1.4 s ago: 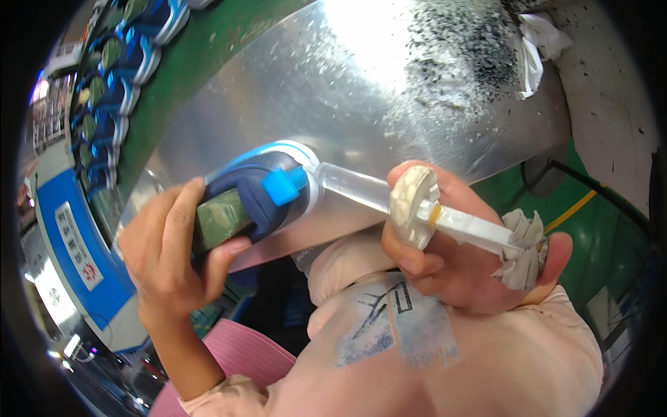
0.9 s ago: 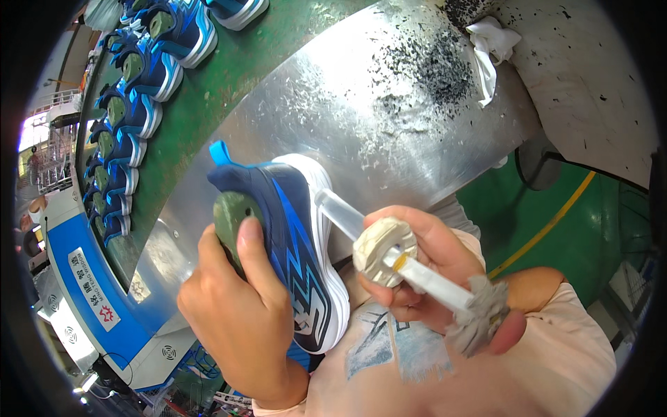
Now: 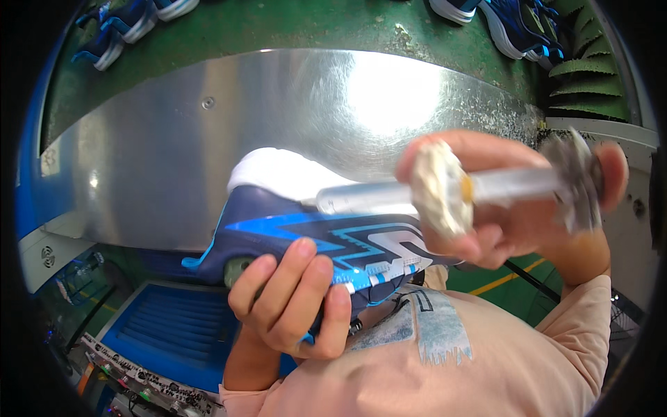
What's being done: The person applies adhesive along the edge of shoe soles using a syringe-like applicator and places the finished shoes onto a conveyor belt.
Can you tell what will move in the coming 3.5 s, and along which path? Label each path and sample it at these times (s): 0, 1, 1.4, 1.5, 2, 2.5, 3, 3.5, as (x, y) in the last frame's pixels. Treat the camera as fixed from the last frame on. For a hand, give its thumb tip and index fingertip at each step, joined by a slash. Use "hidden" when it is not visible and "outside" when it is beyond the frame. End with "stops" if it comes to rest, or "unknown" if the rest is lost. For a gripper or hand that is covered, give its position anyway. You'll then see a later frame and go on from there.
blue and white sneaker: (318, 231) (389, 219) (403, 191) (405, 181) (400, 127) hidden (74, 61) hidden
clear adhesive syringe: (453, 190) (533, 262) (535, 251) (533, 251) (522, 260) (478, 196) stops
left hand: (338, 282)/(344, 292) (364, 260)/(370, 248) (363, 219)/(386, 145) (363, 208)/(394, 121) (369, 137)/(343, 54) unknown
right hand: (628, 129)/(389, 194) (593, 277)/(528, 239) (595, 287)/(510, 223) (579, 320)/(520, 229) (512, 342)/(521, 239) (516, 244)/(538, 168) unknown

